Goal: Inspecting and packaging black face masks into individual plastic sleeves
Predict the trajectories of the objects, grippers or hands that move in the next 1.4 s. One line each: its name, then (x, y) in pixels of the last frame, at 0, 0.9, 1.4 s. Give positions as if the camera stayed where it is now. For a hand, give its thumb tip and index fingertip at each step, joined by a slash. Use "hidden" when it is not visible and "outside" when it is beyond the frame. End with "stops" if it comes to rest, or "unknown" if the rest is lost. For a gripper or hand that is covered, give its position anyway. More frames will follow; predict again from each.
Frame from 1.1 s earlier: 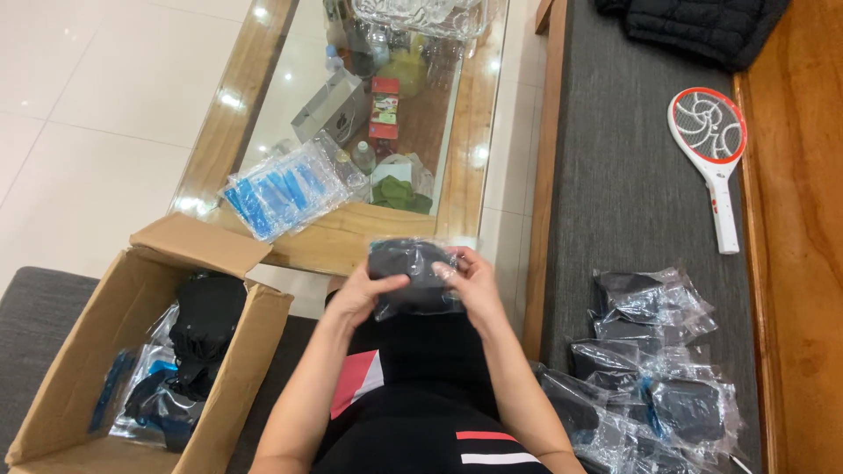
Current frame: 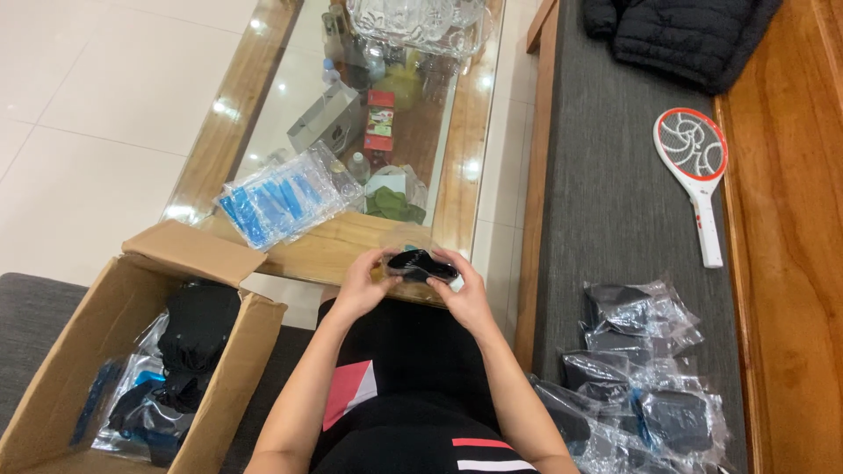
black face mask in clear plastic sleeve: (420, 266) (472, 260) (633, 343)
left hand: (403, 281)/(399, 251) (383, 285)/(383, 272) (383, 304)/(384, 300)
right hand: (425, 283)/(434, 250) (477, 271)/(493, 263) (632, 355)/(643, 364)

